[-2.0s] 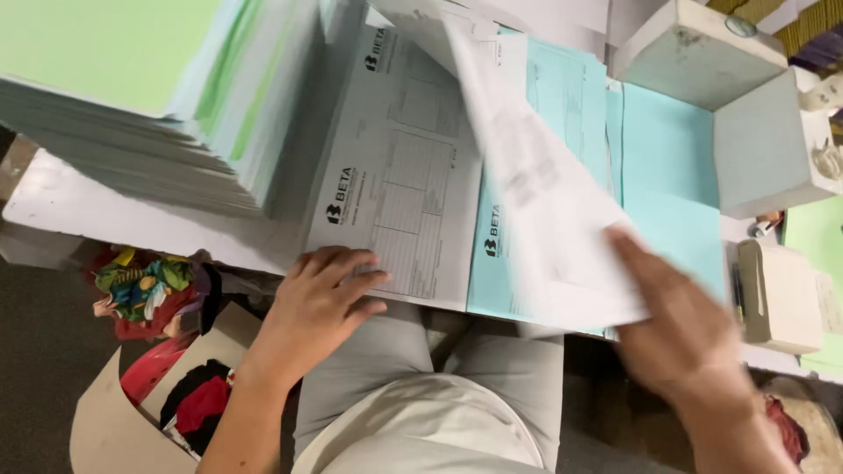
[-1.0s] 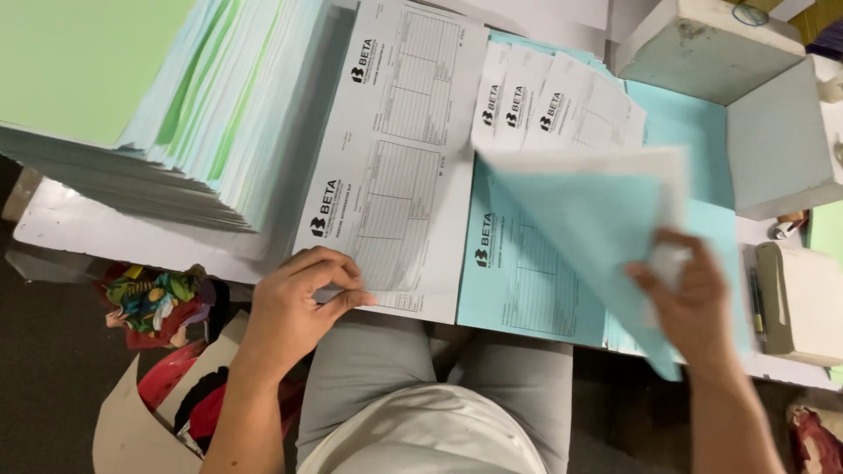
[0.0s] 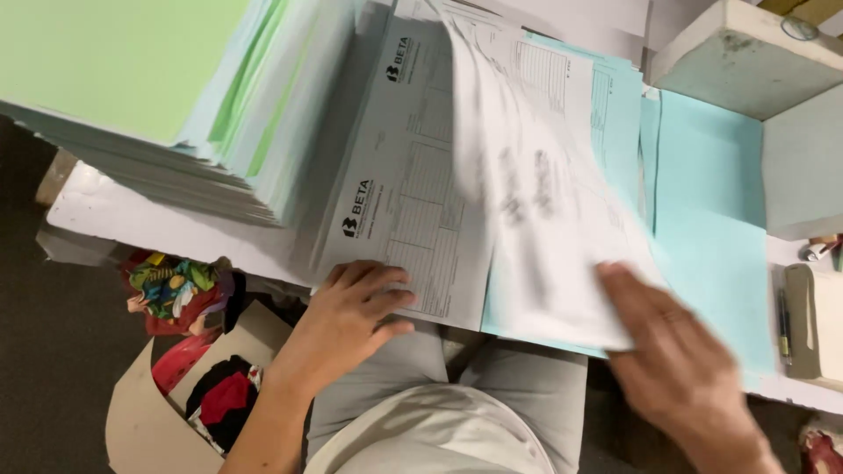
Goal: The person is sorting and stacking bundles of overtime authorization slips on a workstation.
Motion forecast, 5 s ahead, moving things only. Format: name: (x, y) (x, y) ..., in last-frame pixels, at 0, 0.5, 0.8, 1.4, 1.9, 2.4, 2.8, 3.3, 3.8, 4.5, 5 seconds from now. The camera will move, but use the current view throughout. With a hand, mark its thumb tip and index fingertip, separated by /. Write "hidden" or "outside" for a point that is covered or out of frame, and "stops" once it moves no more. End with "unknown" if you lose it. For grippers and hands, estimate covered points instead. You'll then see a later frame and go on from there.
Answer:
bundle of white and blue slips: (547, 184) (576, 189) (572, 196) (577, 181) (707, 165) (480, 156) (537, 151) (559, 187) (619, 176) (461, 165) (455, 171)
left hand: (407, 331)/(406, 303) (403, 302)/(405, 294) (405, 302)/(403, 295) (410, 306)/(397, 301) (422, 309)/(408, 302) (434, 310)/(427, 299) (427, 320)/(425, 261) (404, 302)/(398, 293) (395, 295)/(384, 296) (414, 299)/(396, 290) (417, 290)/(409, 258)
right hand: (609, 323)/(603, 320) (590, 336)/(602, 351) (558, 346)/(583, 360) (607, 314)/(616, 307) (803, 252)/(792, 191) (480, 318)/(496, 317) (623, 274)/(628, 270) (584, 342)/(599, 355) (670, 270)/(707, 215) (473, 313)/(507, 289) (486, 310)/(514, 316)

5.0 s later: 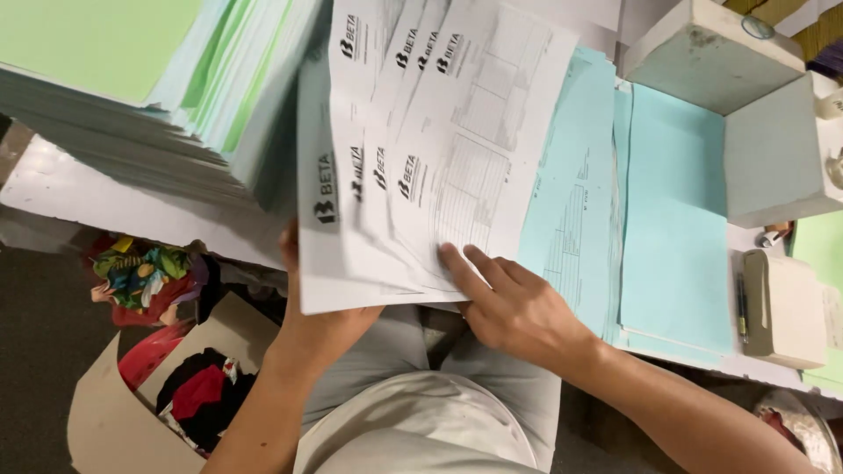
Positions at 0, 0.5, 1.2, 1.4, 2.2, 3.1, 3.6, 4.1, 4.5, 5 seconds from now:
bundle of white and blue slips: (441, 151) (508, 183) (540, 172) (554, 177) (580, 157) (565, 185) (578, 171) (712, 70) (474, 109) (542, 165)
left hand: (401, 274)/(393, 240) (393, 311)/(391, 288) (386, 295)/(372, 287) (393, 305)/(378, 294) (395, 311)/(379, 288) (380, 288)/(372, 301) (385, 308)/(376, 303) (398, 264)/(397, 256) (403, 272)/(417, 256) (403, 286)/(403, 265)
right hand: (470, 293)/(498, 299) (587, 314)/(604, 332) (568, 318)/(584, 302) (599, 286)/(609, 288) (623, 269)/(638, 252) (629, 309)/(644, 294) (629, 284)/(680, 238) (751, 194)/(751, 168) (463, 288)/(492, 286) (555, 329)/(569, 330)

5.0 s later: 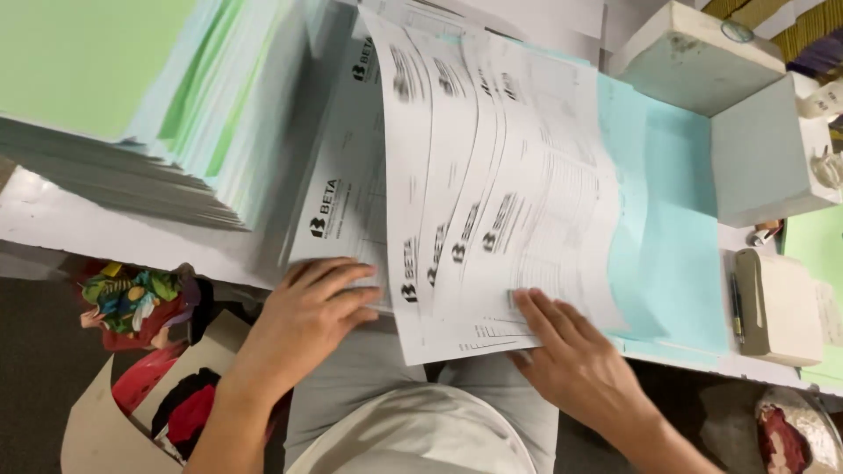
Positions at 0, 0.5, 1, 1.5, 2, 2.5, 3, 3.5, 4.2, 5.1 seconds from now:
bundle of white and blue slips: (507, 191) (524, 180) (547, 122) (478, 129) (511, 194) (512, 182) (576, 177) (470, 165) (490, 172) (511, 176)
left hand: (372, 319)/(372, 297) (355, 290)/(348, 288) (374, 299)/(368, 291) (390, 296)/(370, 274) (365, 307)/(363, 296) (361, 305)/(345, 297) (376, 317)/(362, 306) (394, 330)/(367, 311) (401, 311)/(389, 260) (398, 326)/(397, 316)
right hand: (527, 353)/(541, 355) (543, 321)/(546, 311) (635, 244)/(648, 266) (578, 227)/(575, 226) (533, 340)/(553, 361) (544, 319)/(551, 311) (619, 267)/(635, 221) (455, 301)/(465, 299) (508, 270)/(508, 258) (579, 279)/(582, 312)

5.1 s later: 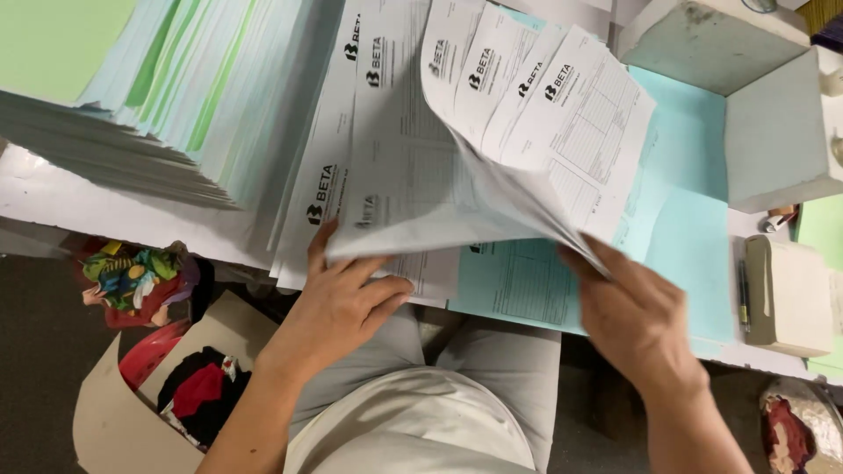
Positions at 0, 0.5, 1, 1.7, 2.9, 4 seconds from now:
bundle of white and blue slips: (527, 151) (562, 144) (571, 133) (515, 151) (621, 168) (602, 174)
left hand: (406, 303)/(405, 294) (402, 301)/(399, 295) (410, 319)/(396, 300) (422, 336)/(395, 296) (387, 305)/(387, 296) (391, 321)/(390, 304)
right hand: (595, 260)/(596, 293) (601, 251)/(583, 236) (618, 214)/(598, 183) (503, 294)/(490, 259) (667, 270)/(761, 253) (653, 271)/(737, 247)

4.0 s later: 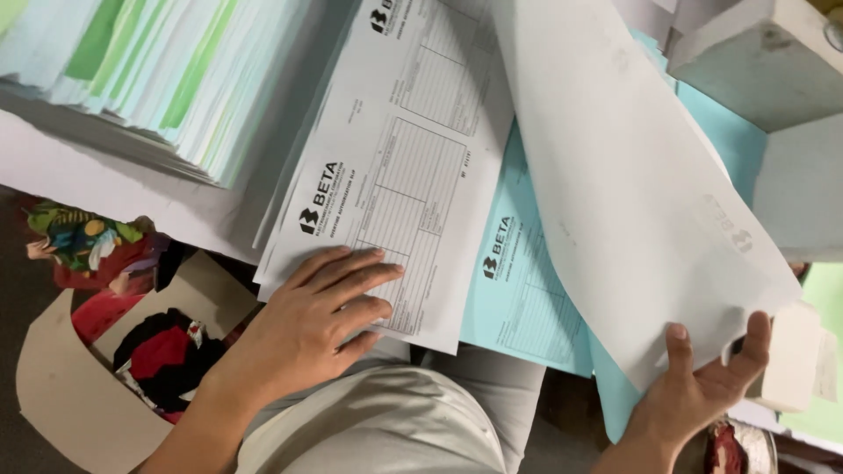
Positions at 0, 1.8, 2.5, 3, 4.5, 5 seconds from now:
bundle of white and blue slips: (632, 204) (706, 114) (835, 158) (558, 194) (676, 245) (613, 106)
left hand: (378, 334)/(379, 315) (386, 289)/(397, 274) (400, 285)/(404, 261) (385, 299)/(397, 259) (436, 52)/outside (337, 9)/outside
right hand: (665, 320)/(763, 315) (773, 349)/(790, 372) outside (523, 349)/(542, 346) unknown

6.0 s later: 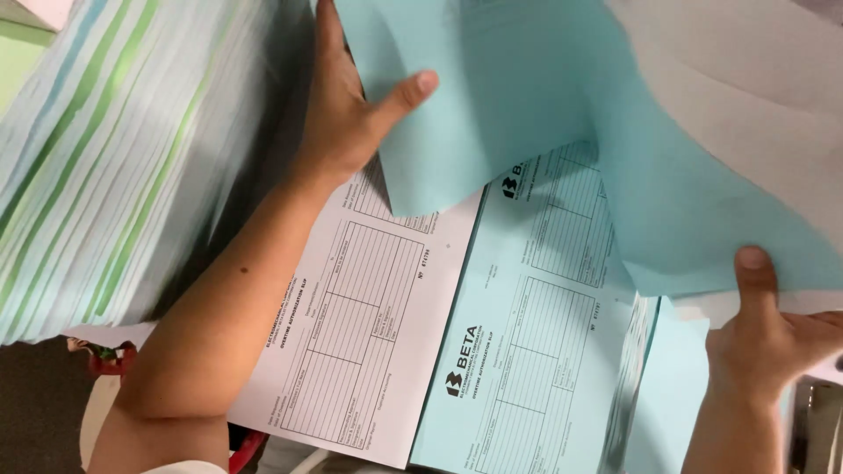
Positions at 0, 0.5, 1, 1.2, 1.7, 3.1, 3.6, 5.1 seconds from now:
bundle of white and blue slips: (606, 112) (627, 146) (598, 223) (614, 195) (603, 276) (606, 203) (555, 220) (538, 178)
left hand: (428, 80)/outside (448, 107)/(432, 78) (413, 230)/(390, 171) (409, 209)/(392, 171) (396, 225)/(369, 177) (347, 237)/(327, 211) (327, 253)/(302, 224) (430, 194)/(403, 144)
right hand: (748, 259)/(783, 252) (731, 284)/(836, 264) (746, 375)/(839, 358) (800, 400)/outside (805, 377)/outside (754, 379)/(809, 374) (739, 380)/(800, 363) (703, 258)/(746, 217)

